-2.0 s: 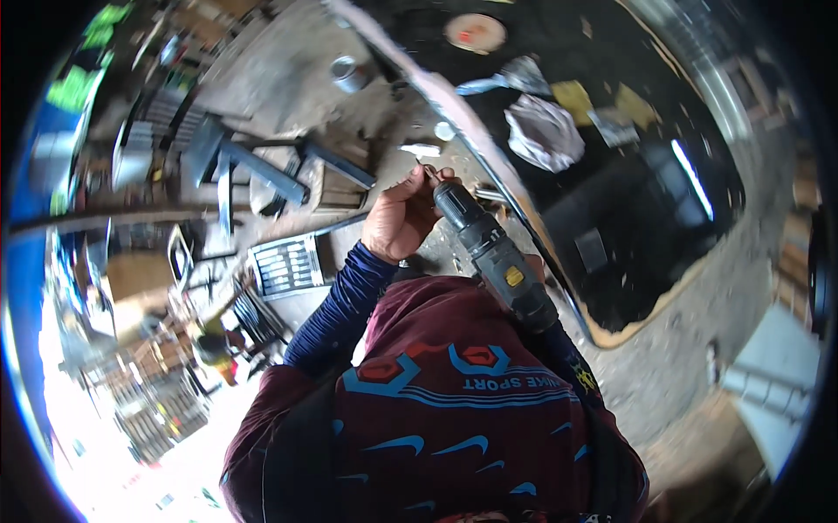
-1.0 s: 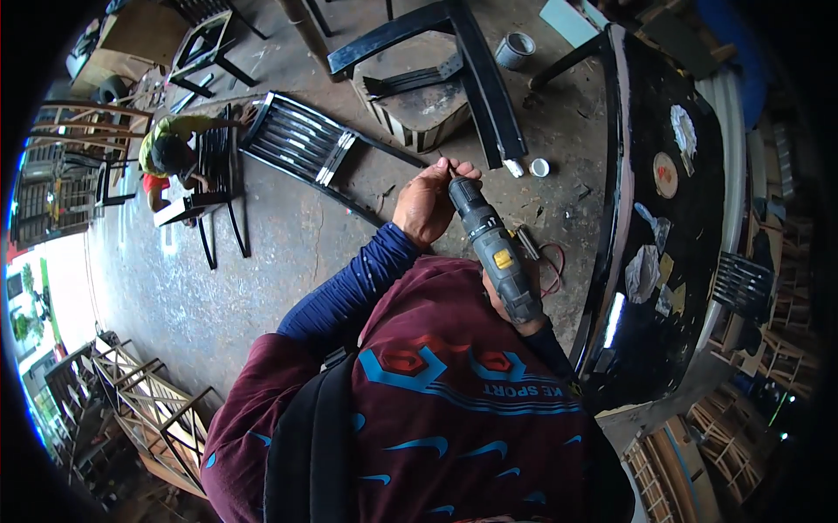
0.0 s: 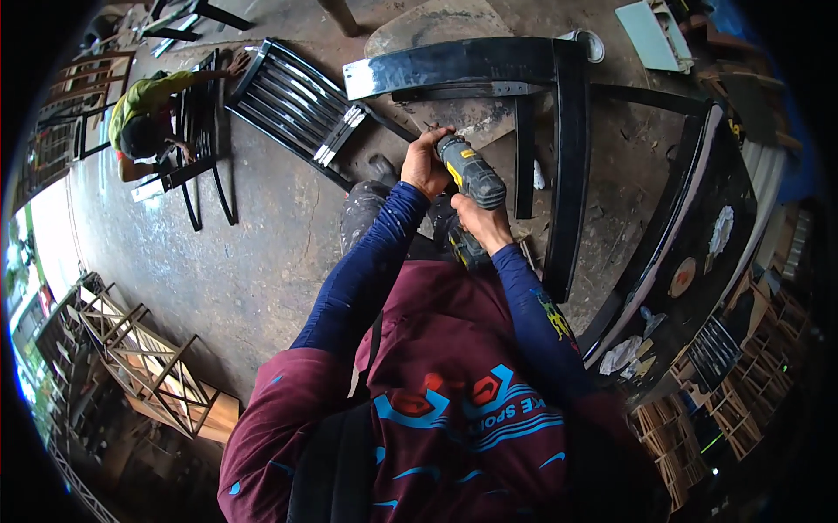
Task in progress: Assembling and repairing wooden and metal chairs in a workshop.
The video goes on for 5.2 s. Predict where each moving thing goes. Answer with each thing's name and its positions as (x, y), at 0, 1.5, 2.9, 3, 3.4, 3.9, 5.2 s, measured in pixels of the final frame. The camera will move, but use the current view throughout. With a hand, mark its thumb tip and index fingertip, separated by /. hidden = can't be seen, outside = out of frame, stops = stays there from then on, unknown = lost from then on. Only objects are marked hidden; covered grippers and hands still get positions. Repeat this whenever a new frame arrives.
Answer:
grey and yellow cordless drill: (473, 175) (448, 143) (479, 156) stops
small dark screw: hidden (421, 86) (418, 103) (417, 101) (418, 102) (417, 101) hidden
left hand: (441, 129)/(453, 129) (429, 93)/(430, 91) (415, 100)/(424, 100) stops
right hand: (456, 199)/(460, 193) (438, 151)/(441, 146) (460, 176)/(464, 180) (461, 179)/(464, 183) (455, 172)/(460, 180) (455, 179)/(461, 184) (459, 174)/(459, 176)

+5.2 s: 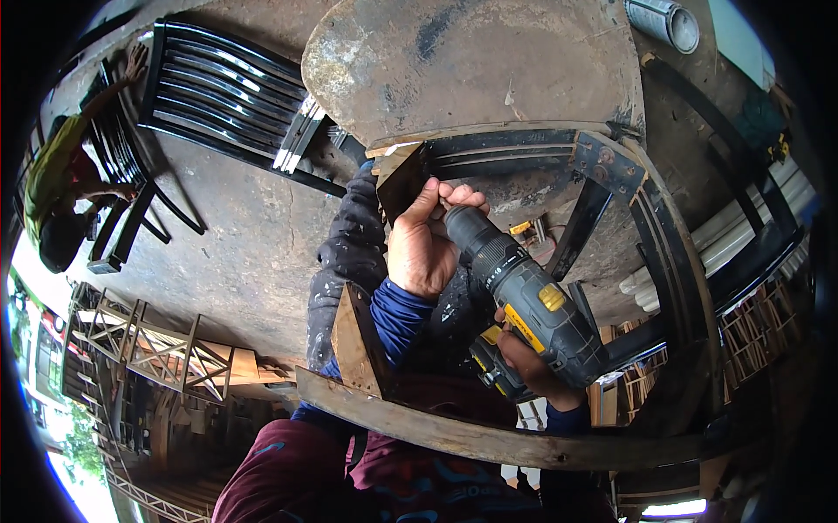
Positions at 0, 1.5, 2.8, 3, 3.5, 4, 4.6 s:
grey and yellow cordless drill: (533, 301) (540, 304) (549, 301) (547, 300) (551, 300) (547, 301) (552, 294)
right hand: (499, 345)/(500, 348) (512, 340)/(506, 327) (507, 344)/(510, 341) (505, 329)/(505, 326) (502, 338)/(505, 327) (503, 338)/(503, 316) (506, 339)/(507, 326)

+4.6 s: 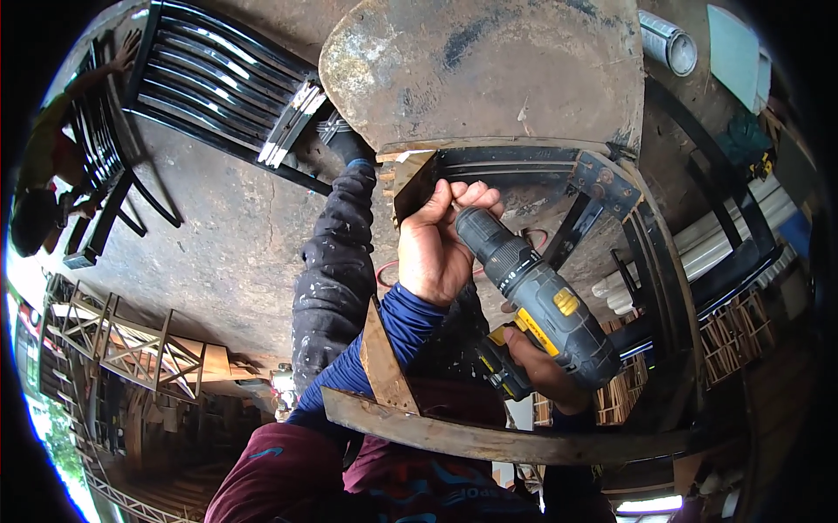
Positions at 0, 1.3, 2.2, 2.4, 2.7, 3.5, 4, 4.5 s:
grey and yellow cordless drill: (547, 302) (510, 252) (513, 267) (520, 273) (518, 258) (503, 255) (478, 201) (497, 387)
left hand: (437, 182)/(458, 191) (411, 178)/(385, 181) (410, 177)/(388, 191) (411, 178)/(388, 193) (409, 179)/(389, 190) (409, 181)/(388, 194) (411, 166)/(387, 172) (393, 145)/(366, 151)
right hand: (502, 344)/(504, 332) (493, 290)/(501, 285) (498, 313)/(502, 305) (498, 310)/(494, 285) (501, 306)/(507, 278) (491, 288)/(488, 269) (478, 256)/(484, 239) (487, 404)/(503, 387)

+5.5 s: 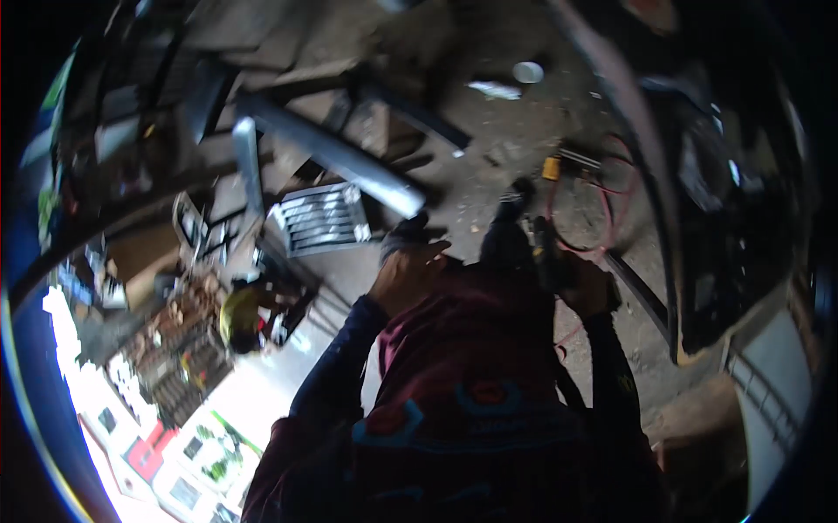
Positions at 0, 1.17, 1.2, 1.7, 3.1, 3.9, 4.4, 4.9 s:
grey and yellow cordless drill: (550, 261) (608, 325) (607, 323) (572, 266) (376, 252) (345, 155) (343, 154) (332, 147)
small dark screw: hidden hidden hidden (466, 129) hidden (314, 165) stops
left hand: (435, 261)/(441, 246) (719, 182)/(717, 193) (712, 172)/(711, 185) (438, 105)/(468, 115) (331, 210)/(335, 206) (316, 166)/(316, 162) stops
right hand: (549, 276)/(559, 261) (592, 347)/(606, 323) (591, 337)/(606, 314) (560, 269)/(549, 256) (390, 271)/(385, 252) (341, 189)/(347, 189) (339, 185)/(339, 182) (327, 180)/(324, 177)

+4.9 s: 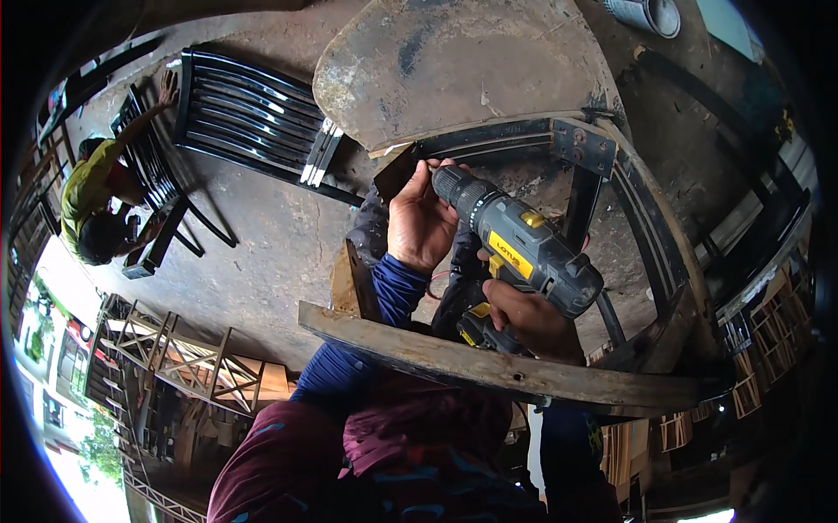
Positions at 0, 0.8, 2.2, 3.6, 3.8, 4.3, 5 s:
grey and yellow cordless drill: (521, 243) (530, 247) (548, 245) (545, 263) (547, 263) (545, 257) (538, 241)
left hand: (418, 164)/(434, 164) (427, 170)/(447, 169) (431, 151)/(445, 149) (435, 170)/(447, 172) (434, 168)/(445, 171) (432, 168)/(443, 170) (405, 184)/(391, 199)
right hand: (492, 312)/(496, 309) (503, 302)/(505, 314) (542, 206)/(548, 195) (505, 302)/(499, 291) (507, 300)/(502, 291) (505, 295)/(499, 273) (495, 278)/(495, 263)

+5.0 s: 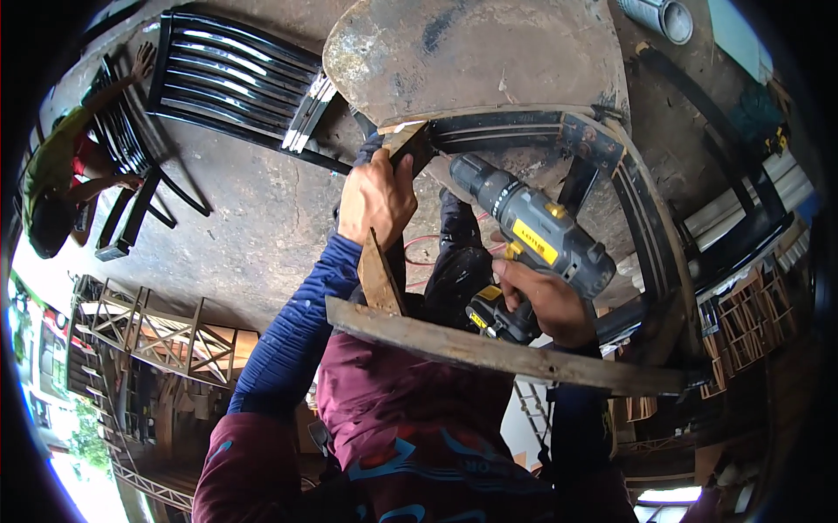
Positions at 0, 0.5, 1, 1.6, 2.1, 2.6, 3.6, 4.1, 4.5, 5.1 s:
grey and yellow cordless drill: (537, 229) (542, 218) (531, 216) (519, 221) (512, 219) (506, 213) (496, 177) (494, 339) (524, 361) (565, 363)
left hand: (405, 162)/(390, 176) (408, 156)/(389, 171) (409, 156)/(391, 172) (408, 159)/(391, 174) (407, 158)/(392, 172) (405, 161)/(392, 171) (409, 147)/(391, 150) (345, 137)/(364, 152) (339, 277)/(336, 271) (374, 325)/(372, 318)
right hand: (495, 262)/(492, 246) (503, 261)/(501, 249) (496, 261)/(493, 254) (492, 254)/(485, 242) (492, 254)/(486, 238) (489, 251)/(486, 238) (486, 230)/(479, 238) (497, 362)/(506, 342) (521, 374)/(536, 357) (552, 374)/(570, 365)

